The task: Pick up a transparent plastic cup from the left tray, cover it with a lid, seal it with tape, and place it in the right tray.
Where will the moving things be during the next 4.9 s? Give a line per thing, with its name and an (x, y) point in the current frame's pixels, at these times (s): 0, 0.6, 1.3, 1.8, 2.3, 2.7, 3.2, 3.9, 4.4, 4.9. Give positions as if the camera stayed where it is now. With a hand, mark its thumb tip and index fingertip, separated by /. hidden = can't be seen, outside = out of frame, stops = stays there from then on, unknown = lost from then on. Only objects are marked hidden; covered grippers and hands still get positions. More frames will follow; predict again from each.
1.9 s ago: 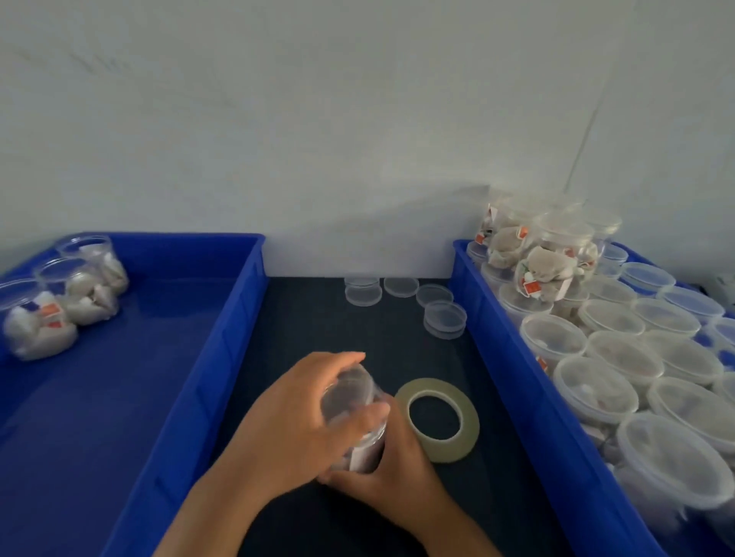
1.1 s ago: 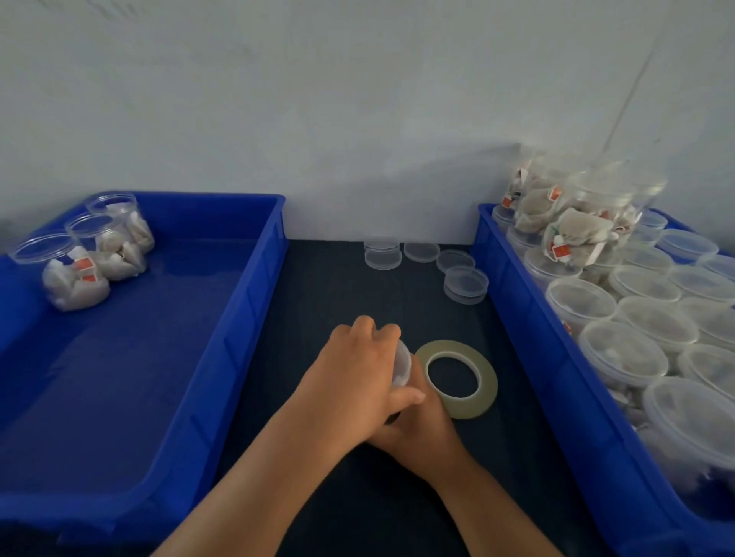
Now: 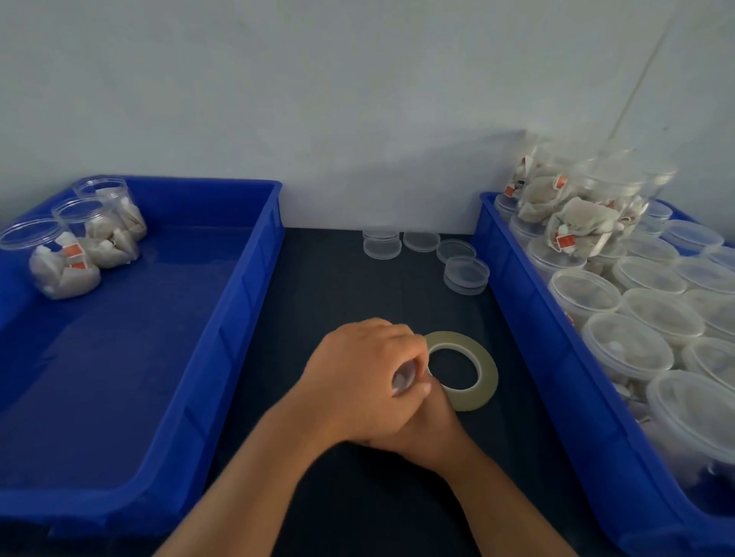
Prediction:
clear plastic cup with tea bags: hidden (398, 369) (383, 375) (361, 393) (362, 383) (365, 377) (365, 374) (365, 374) (365, 374) (366, 385)
round translucent lid: (400, 374) (395, 360) (380, 360) (363, 371) (367, 345) (368, 339) (365, 337) (365, 337) (365, 337) (377, 329)
yellowish tape roll: (455, 370) (455, 370) (455, 370) (455, 370) (448, 367) (441, 356) (435, 356) (435, 398) (442, 371) hidden
left hand: (433, 380)/(417, 373) (416, 356)/(407, 338) (408, 364)/(401, 329) (410, 392)/(371, 328) (397, 370)/(368, 316) (403, 374)/(375, 309) (433, 373)/(421, 350) (431, 391)/(424, 375) (366, 369)/(360, 336) (379, 333)/(360, 285)
right hand: (350, 419)/(360, 367) (346, 407)/(357, 364) (338, 415)/(357, 352) (332, 415)/(349, 344) (416, 402)/(440, 378) (434, 373)/(440, 376) (438, 380)/(429, 388) (438, 402)/(408, 370) (451, 394)/(433, 401) (415, 356)/(418, 386)

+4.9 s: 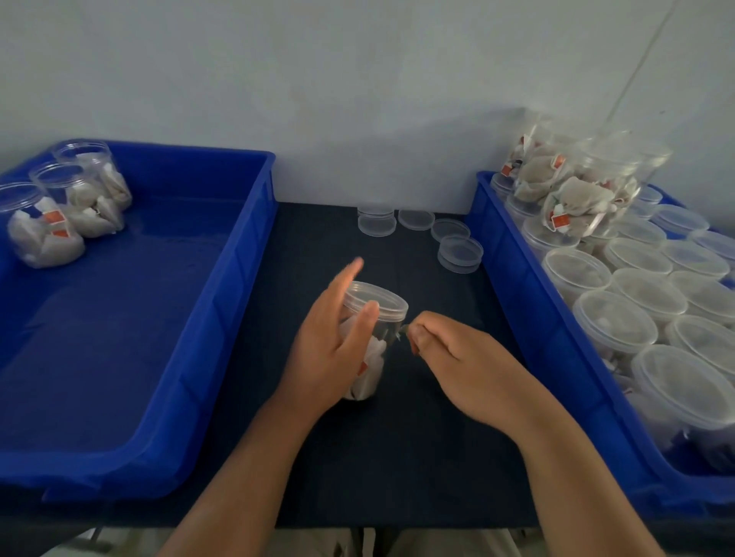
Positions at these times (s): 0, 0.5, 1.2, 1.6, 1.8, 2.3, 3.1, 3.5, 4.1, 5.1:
clear plastic cup with tea bags: (366, 351) (367, 347) (367, 350) (363, 348) (359, 345) (351, 358) (358, 357) (352, 359) (362, 336) (344, 354)
yellowish tape roll: hidden hidden hidden hidden hidden (423, 327) (426, 343) (419, 330) (415, 332) (408, 330)
left hand: (376, 305)/(358, 257) (394, 315)/(369, 281) (378, 302)/(369, 282) (385, 307)/(368, 277) (377, 301)/(367, 276) (358, 299)/(364, 285) (365, 285)/(364, 281) (361, 274)/(380, 292) (406, 318)/(348, 277) (352, 285)/(354, 285)
right hand: (412, 327)/(413, 356) (400, 318)/(397, 341) (399, 319)/(399, 344) (397, 318)/(390, 343) (398, 320)/(384, 333) (397, 314)/(389, 327) (393, 344)/(390, 321) (407, 323)/(394, 300) (395, 322)/(391, 308) (392, 326)/(389, 303)

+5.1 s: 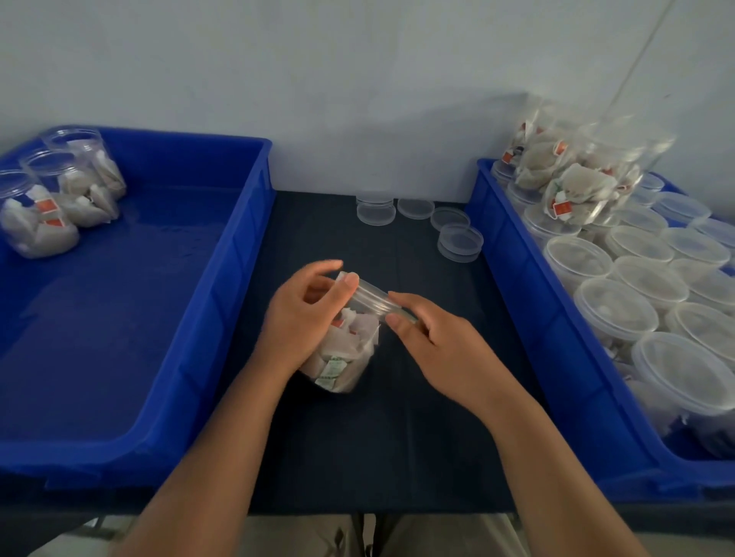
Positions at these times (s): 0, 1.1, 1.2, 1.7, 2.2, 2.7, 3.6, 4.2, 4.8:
clear plastic cup with tea bags: (345, 342) (336, 345) (338, 342) (344, 341) (338, 348) (344, 341) (314, 310) (338, 326) (348, 336)
round translucent lid: (367, 295) (364, 299) (365, 298) (361, 293) (367, 301) (358, 292) (318, 261) (341, 276) (353, 282)
yellowish tape roll: (409, 318) (397, 315) (400, 315) (400, 326) (405, 316) (408, 328) (441, 396) (441, 324) (440, 329)
left hand: (352, 273)/(354, 273) (340, 268)/(366, 280) (339, 268)/(347, 257) (389, 295)/(358, 261) (355, 279)/(368, 277) (382, 286)/(354, 260) (347, 262)/(305, 236) (371, 289)/(329, 250) (319, 262)/(345, 264)
right hand: (392, 315)/(389, 291) (389, 318)/(377, 285) (390, 319)/(381, 288) (391, 331)/(386, 291) (385, 319)/(379, 291) (380, 329)/(399, 306) (396, 441)/(400, 475) (402, 338)/(396, 312) (355, 295)/(361, 274)

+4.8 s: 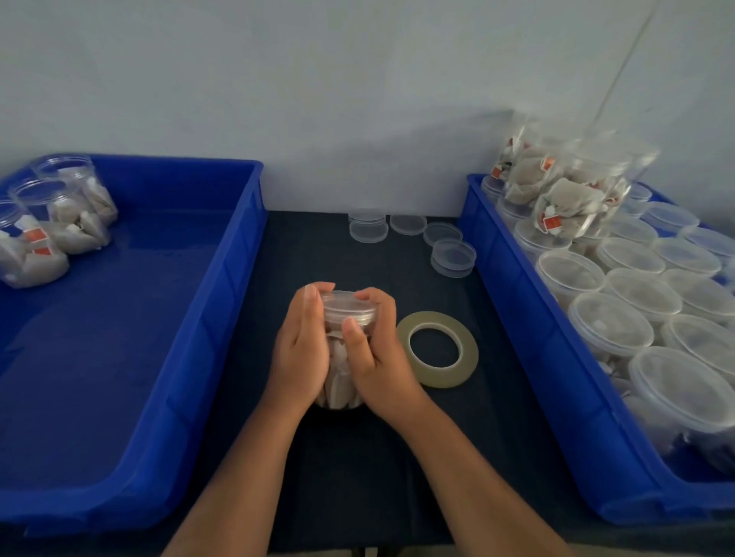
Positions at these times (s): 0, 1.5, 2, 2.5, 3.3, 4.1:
clear plastic cup with tea bags: (341, 361) (343, 382) (598, 228) (631, 216) stops
round translucent lid: (345, 306) (346, 343) (643, 168) (664, 176) (670, 178) hidden
left hand: (309, 287)/(336, 287) (308, 306)/(333, 302) (355, 312)/(371, 322) (420, 311)/(426, 318) (382, 321)/(389, 324) unknown
right hand: (347, 320)/(352, 297) (316, 393)/(356, 303) (585, 182)/(651, 146) (618, 186)/(701, 171) (408, 341)/(408, 390) unknown

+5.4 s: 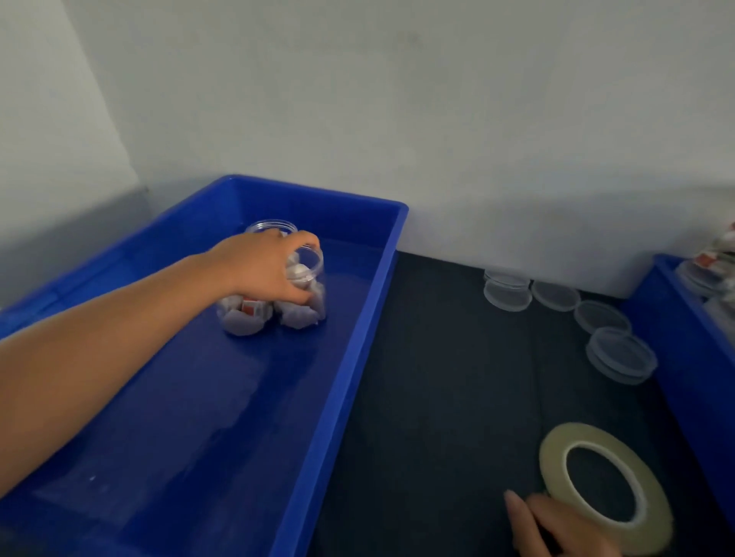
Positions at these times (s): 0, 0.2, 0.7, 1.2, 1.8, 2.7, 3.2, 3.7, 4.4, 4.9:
clear plastic cup with tea bags: hidden (257, 344) (247, 324) stops
clear plastic cup with tea bags: hidden (320, 320) (320, 331) (427, 316) (534, 481) (533, 483) (536, 486) (547, 512) (568, 534) (572, 519)
clear plastic cup with tea bags: (283, 251) (291, 261) (302, 290) stops
round translucent lid: (508, 295) (508, 295) (508, 295) (508, 295) (508, 295) (494, 318) (412, 385) (587, 503) (590, 510) (617, 534)

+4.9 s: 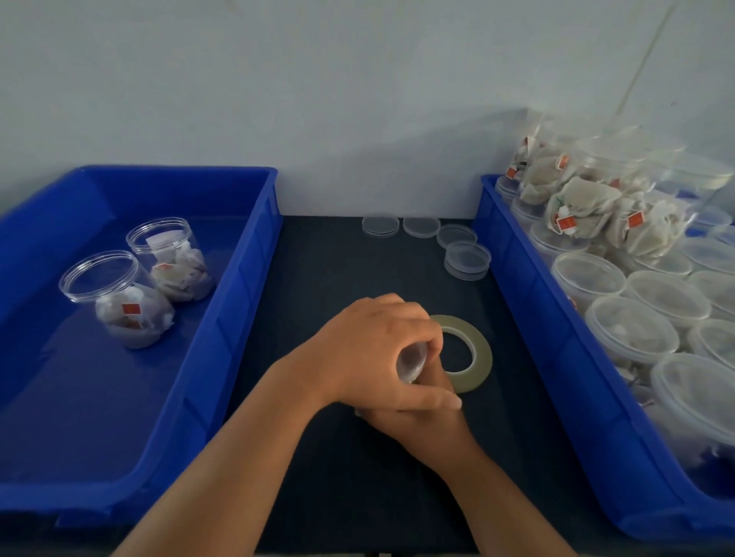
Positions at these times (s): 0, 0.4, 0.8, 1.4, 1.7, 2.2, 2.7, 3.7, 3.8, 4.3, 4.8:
yellowish tape roll: (452, 354) (452, 354) (452, 354) (452, 354) (452, 354) (452, 354) (452, 354) (445, 367) (444, 368) (435, 374) (443, 382)
clear plastic cup with tea bags: (410, 372) (409, 371) (409, 369) (406, 364) (404, 362) (402, 358) (390, 366) (352, 363) stops
round translucent lid: (409, 357) (404, 327) (407, 357) (403, 352) (402, 350) (399, 346) (389, 351) (352, 331) stops
left hand: (454, 394)/(431, 361) (453, 359)/(418, 326) (447, 378)/(451, 320) (454, 341)/(434, 297) (447, 341)/(406, 329) (448, 350)/(398, 306) (422, 379)/(405, 309) (442, 367)/(429, 335) (433, 362)/(430, 344) (421, 371)/(416, 369) (424, 377)/(418, 370)
right hand: (362, 394)/(383, 342) (363, 392)/(379, 357) (357, 389)/(375, 333) (352, 388)/(359, 354) (359, 398)/(365, 364) (359, 372)/(370, 347) (345, 397)/(366, 339) (487, 353)/(442, 387) (478, 357)/(441, 388) (459, 372)/(433, 382) (460, 375)/(413, 344)

